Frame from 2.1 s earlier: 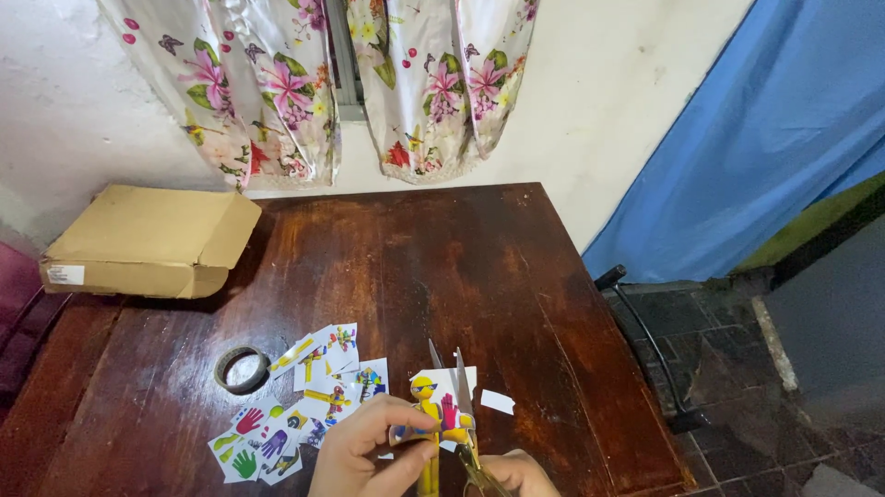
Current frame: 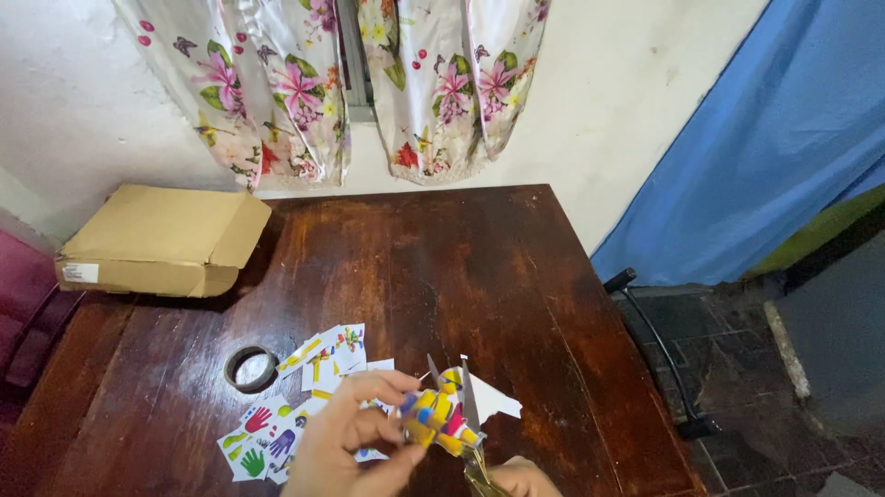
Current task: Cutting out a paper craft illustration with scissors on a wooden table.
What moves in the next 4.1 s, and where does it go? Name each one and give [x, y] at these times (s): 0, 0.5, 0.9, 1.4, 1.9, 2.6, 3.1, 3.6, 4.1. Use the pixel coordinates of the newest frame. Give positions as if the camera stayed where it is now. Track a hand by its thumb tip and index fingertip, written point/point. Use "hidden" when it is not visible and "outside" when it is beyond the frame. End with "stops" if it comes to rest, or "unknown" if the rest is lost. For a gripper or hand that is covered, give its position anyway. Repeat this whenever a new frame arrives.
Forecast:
yellow paper figure cutout: [437, 417] [451, 429] [449, 430] [448, 427] [451, 439] [430, 421] [444, 417] [426, 404] [429, 386]
left hand: [414, 453]/[401, 411] [439, 454]/[445, 424] [437, 454]/[443, 421] [440, 454]/[443, 418] [444, 465]/[446, 428] [405, 428]/[397, 405] [423, 433]/[420, 416] [400, 392]/[385, 374] [426, 420]/[425, 424]

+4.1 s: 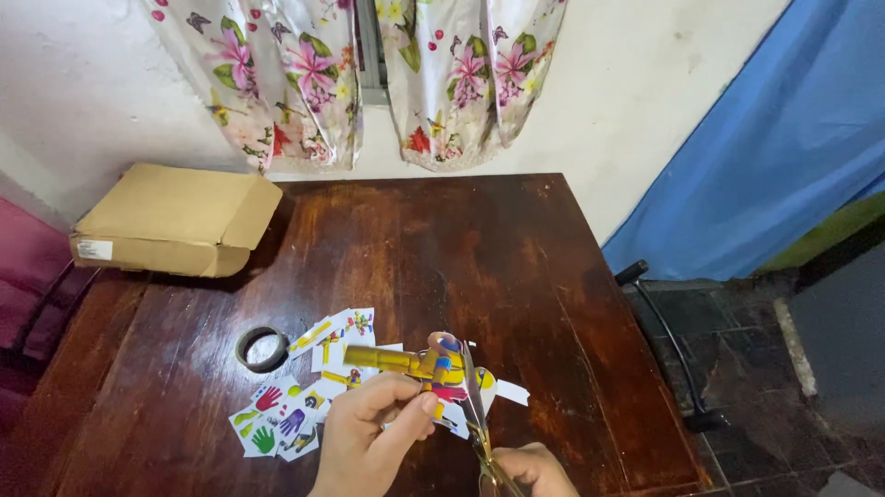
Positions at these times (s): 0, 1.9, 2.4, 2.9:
yellow paper figure cutout: [433, 373] [450, 382] [447, 384] [446, 397]
left hand: [430, 406]/[428, 410] [426, 398]/[415, 399] [423, 404]/[414, 405] [435, 427]/[429, 423]

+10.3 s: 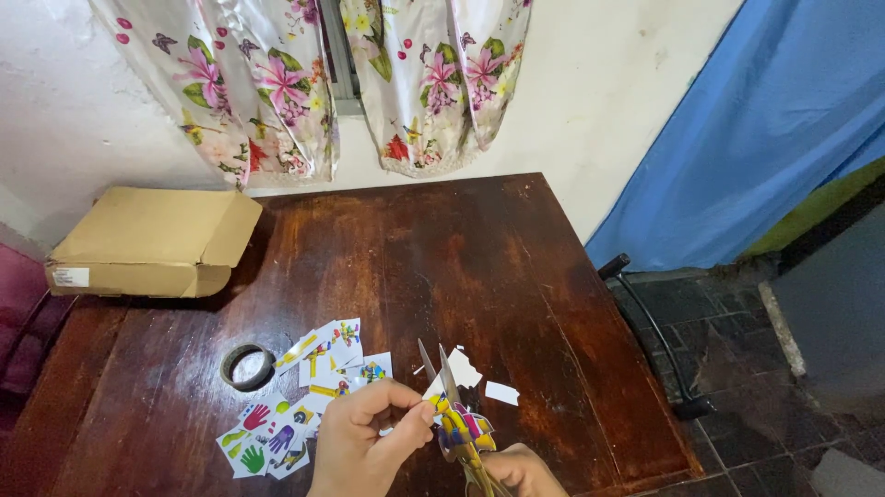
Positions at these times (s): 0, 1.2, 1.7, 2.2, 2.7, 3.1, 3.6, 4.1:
gold-handled scissors: [462, 436] [531, 378] [509, 436] [521, 337] [527, 353] [505, 454] [487, 453] [484, 444]
yellow paper figure cutout: [460, 429] [474, 412] [470, 420] [476, 447] [450, 406] [453, 426] [457, 436] [456, 427]
left hand: [425, 408]/[424, 416] [451, 409]/[445, 400] [447, 405]/[440, 403] [458, 432]/[449, 432] [438, 406]/[441, 408] [444, 421]/[433, 432] [446, 432]/[437, 439] [447, 429]/[435, 445]
right hand: [524, 468]/[481, 487] [500, 452]/[514, 439] [510, 481]/[509, 472] [496, 414]/[509, 396] [516, 420]/[513, 413] [517, 493]/[513, 458] outside/[478, 485] [491, 485]/[501, 484]

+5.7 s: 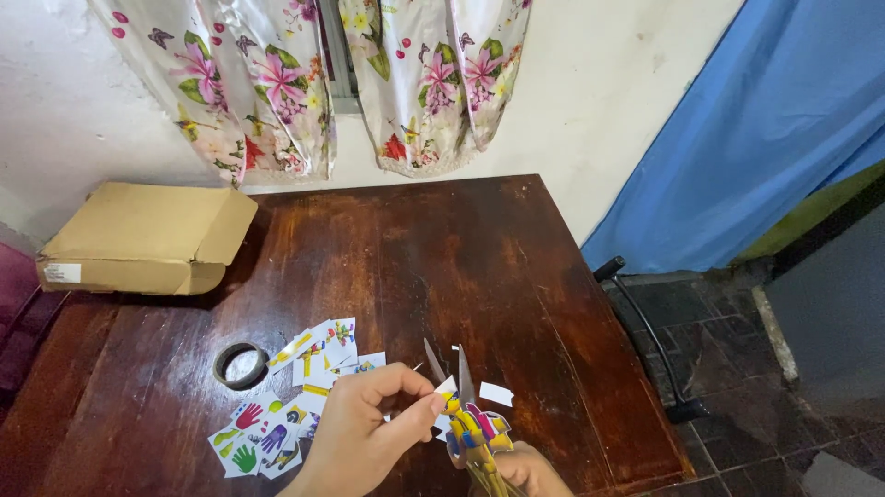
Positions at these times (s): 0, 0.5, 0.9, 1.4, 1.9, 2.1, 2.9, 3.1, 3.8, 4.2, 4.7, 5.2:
gold-handled scissors: [470, 439] [474, 413] [478, 393] [482, 368] [460, 433] [460, 431] [457, 424] [456, 426] [454, 424] [454, 426] [460, 429] [474, 431]
yellow paper figure cutout: [469, 428] [469, 422] [471, 424] [467, 425] [457, 418] [459, 418] [460, 417] [461, 421] [461, 419] [460, 421] [451, 428] [437, 408]
left hand: [438, 401]/[434, 407] [435, 400]/[432, 408] [433, 399]/[432, 408] [425, 399]/[419, 404] [421, 394]/[419, 394] [428, 399]/[422, 398] [427, 397]/[425, 399] [424, 398]/[424, 400] [424, 399]/[426, 404] [422, 399]/[424, 404] [419, 396]/[419, 402] [426, 391]/[428, 394]

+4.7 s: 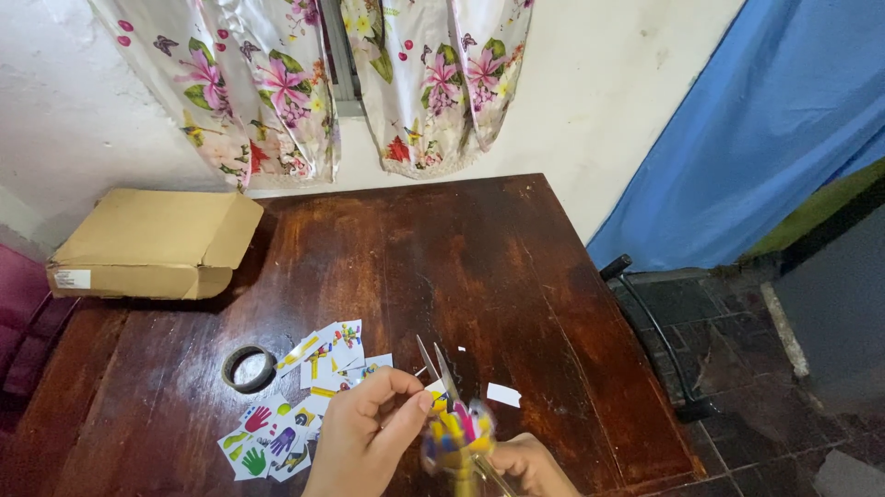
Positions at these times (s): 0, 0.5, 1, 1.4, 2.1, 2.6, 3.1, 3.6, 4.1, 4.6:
gold-handled scissors: [465, 431] [479, 433] [478, 452] [475, 452] [475, 450] [476, 449] [472, 446] stops
yellow paper figure cutout: [455, 431] [441, 411] [424, 437] [420, 441] [427, 443] [450, 450] [440, 449] [457, 444] [449, 440] [437, 448]
left hand: [423, 398]/[424, 404] [430, 393]/[432, 396] [426, 408]/[422, 416] [422, 415]/[420, 416] [428, 424]/[425, 434] [444, 429]/[442, 436] [439, 428]/[437, 435] [447, 429]/[445, 436] [437, 420]/[439, 422] [432, 425]/[432, 427]
right hand: [466, 490]/[451, 466] [478, 482]/[501, 484] outside outside outside [476, 491]/[478, 495] [477, 490]/[488, 496] [476, 486]/[465, 470] [474, 487]/[476, 486] [476, 492]/outside

